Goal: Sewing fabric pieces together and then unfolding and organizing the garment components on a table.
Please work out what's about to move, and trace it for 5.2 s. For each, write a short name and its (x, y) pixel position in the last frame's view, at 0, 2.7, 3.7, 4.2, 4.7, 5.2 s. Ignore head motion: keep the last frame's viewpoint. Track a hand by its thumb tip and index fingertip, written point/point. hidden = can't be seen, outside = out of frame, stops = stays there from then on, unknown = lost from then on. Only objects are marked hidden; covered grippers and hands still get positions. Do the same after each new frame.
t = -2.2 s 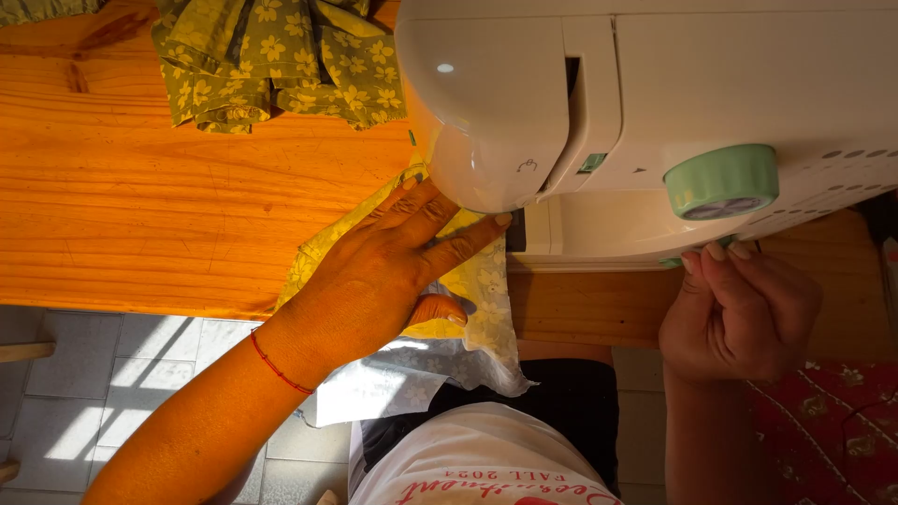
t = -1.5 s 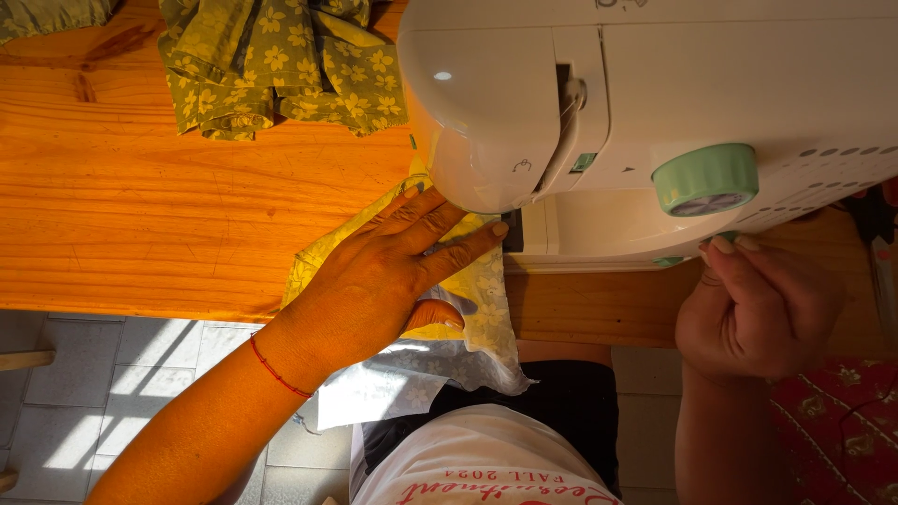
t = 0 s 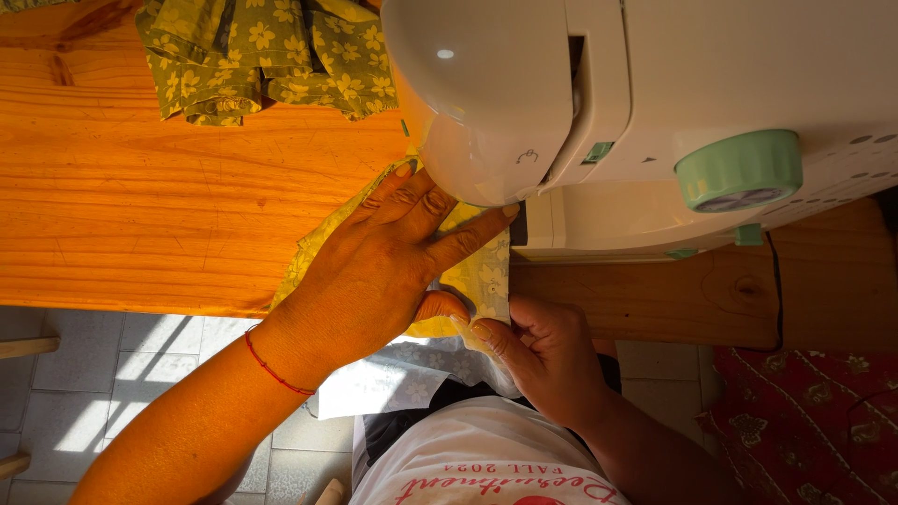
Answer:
yellow floral fabric piece with white lining: (456, 288) (430, 319) (430, 321) (428, 323) (439, 316) (440, 317)
left hand: (486, 319)/(510, 210) (471, 314)/(500, 215) (470, 305)/(502, 214) (468, 309)/(502, 216) (448, 313)/(481, 213) (458, 311)/(489, 216)

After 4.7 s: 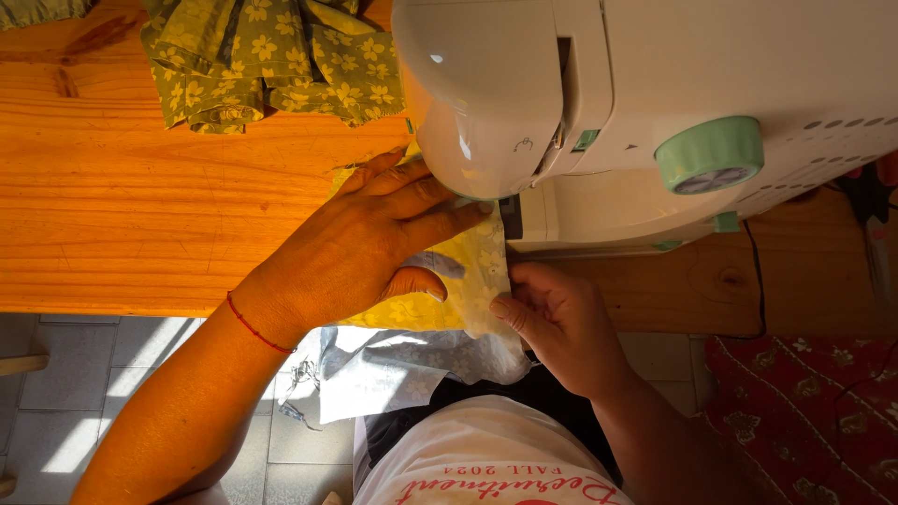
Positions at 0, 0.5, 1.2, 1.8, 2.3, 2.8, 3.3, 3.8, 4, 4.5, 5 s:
yellow floral fabric piece with white lining: (442, 306) (442, 308) (441, 312) (442, 312) (435, 298) (434, 297) (450, 290) (454, 287) stops
left hand: (452, 300)/(480, 206) (460, 299)/(488, 208) (451, 309)/(497, 213) (450, 306)/(497, 208) (445, 276)/(473, 199) (444, 286)/(483, 209) (455, 310)/(500, 203) (453, 311)/(509, 200) (453, 310)/(510, 198) (446, 312)/(496, 205) (452, 320)/(497, 209)
right hand: (493, 307)/(493, 293) (488, 325)/(502, 342) (490, 328)/(510, 344) (491, 324)/(501, 339) (491, 320)/(499, 334) (490, 326)/(503, 340) (492, 327)/(499, 338) (495, 319)/(502, 331) (495, 315)/(501, 327) (492, 319)/(505, 335) (495, 328)/(506, 343)

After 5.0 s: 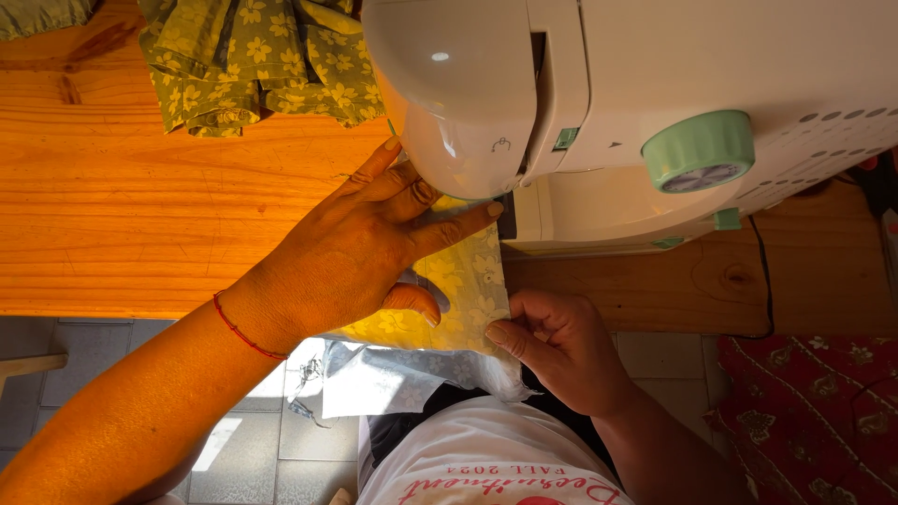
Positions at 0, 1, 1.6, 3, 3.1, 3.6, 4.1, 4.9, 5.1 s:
left hand: (446, 319)/(490, 206) (432, 313)/(493, 201) (439, 338)/(476, 210) (433, 315)/(487, 205) (434, 313)/(489, 205) (446, 336)/(478, 212) (446, 326)/(486, 214) (436, 320)/(488, 209) (435, 319)/(489, 209)
right hand: (492, 326)/(503, 342) (487, 317)/(493, 327) (483, 335)/(486, 329) (485, 344)/(517, 364) (486, 344)/(520, 364) (487, 355)/(489, 360) (487, 364)/(485, 362) (491, 355)/(497, 363) (491, 355)/(497, 361)

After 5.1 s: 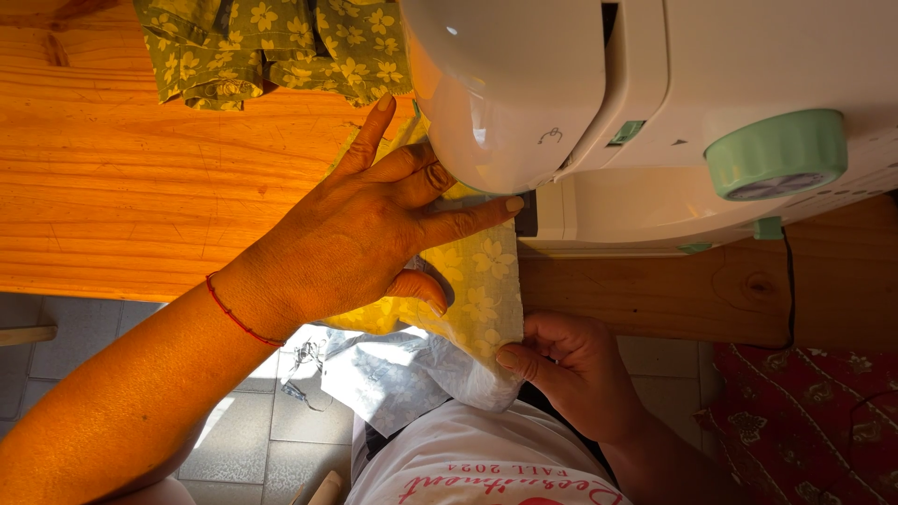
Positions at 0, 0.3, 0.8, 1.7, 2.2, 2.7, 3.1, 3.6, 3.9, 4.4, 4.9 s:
yellow floral fabric piece with white lining: (457, 283) (457, 283) (453, 285) (457, 285) (457, 283) (456, 281) (453, 280) (418, 274) (411, 280) (408, 274) (430, 306)
left hand: (450, 318)/(513, 204) (450, 310)/(510, 201) (442, 306)/(505, 197) (458, 316)/(506, 204) (453, 310)/(509, 200) (448, 296)/(504, 202) (438, 294)/(507, 200) (347, 256)/(306, 161) (280, 252)/(277, 228) (331, 221)/(335, 154) (476, 295)/(501, 194)
right hand: (500, 355)/(506, 361) (500, 354)/(502, 358) (498, 351)/(502, 355) (486, 379)/(480, 379) (489, 372)/(491, 379) (489, 371)/(478, 363) (491, 367)/(483, 365) (495, 363)/(495, 354) (494, 362)/(504, 371) (481, 352)/(498, 366) (471, 334)/(486, 345)

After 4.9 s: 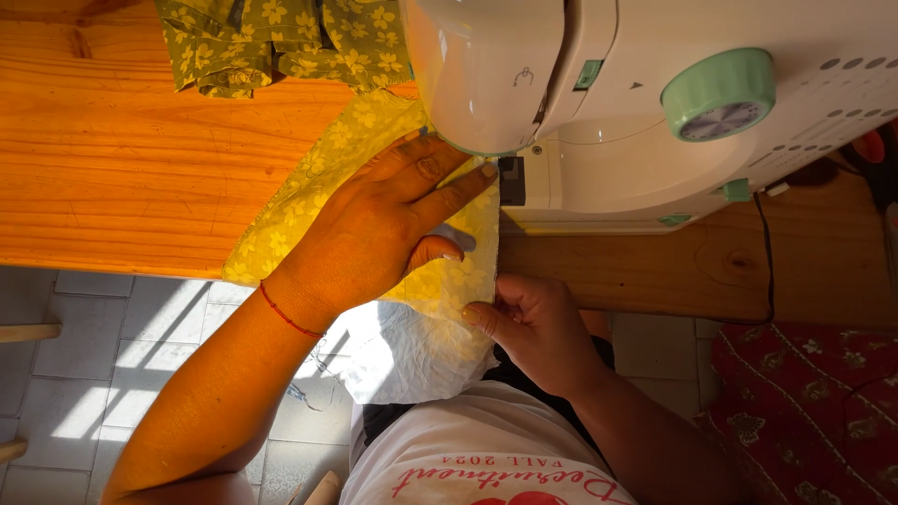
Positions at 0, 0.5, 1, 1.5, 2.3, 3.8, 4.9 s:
left hand: (469, 258)/(493, 169) (476, 272)/(497, 178) (477, 273)/(502, 177) (471, 276)/(504, 180) (464, 278)/(505, 176) (452, 306)/(496, 185) (445, 296)/(497, 185)
right hand: (467, 310)/(481, 322) (482, 342)/(474, 335) (487, 340)/(489, 343) (488, 337)/(497, 346) (484, 342)/(488, 340) (470, 382)/(463, 372) (471, 379)/(469, 372)

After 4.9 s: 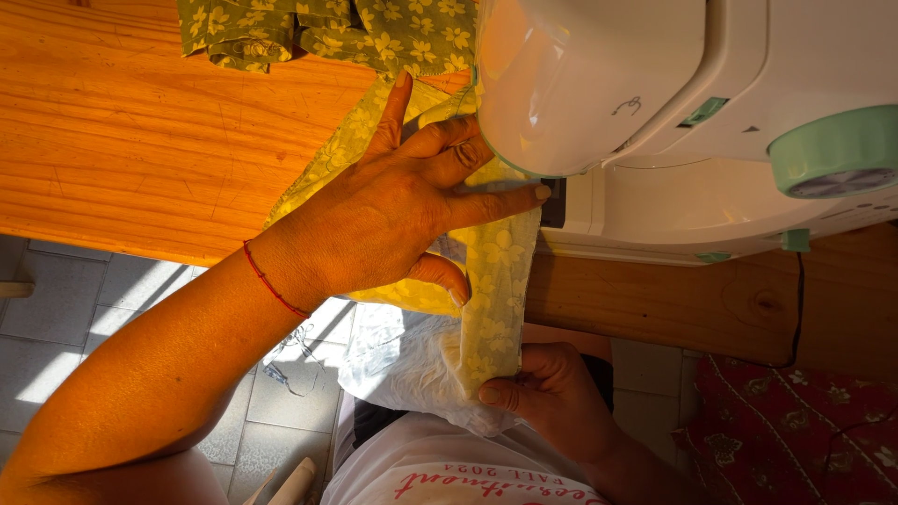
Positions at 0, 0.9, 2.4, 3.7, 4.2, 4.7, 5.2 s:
yellow floral fabric piece with white lining: (442, 292) (438, 286) (462, 275) (459, 267) (456, 261) (411, 263) (413, 272)
left hand: (466, 310)/(537, 199) (460, 305)/(538, 189) (488, 322)/(540, 202) (473, 311)/(533, 192) (464, 297)/(532, 185) (488, 398)/(500, 376) (517, 411)/(524, 391)
right hand: (478, 393)/(476, 385) (483, 389)/(477, 377) (494, 410)/(488, 397) (489, 402)/(486, 396) (486, 393)/(486, 392) (489, 388)/(487, 378) (527, 381)/(510, 411)

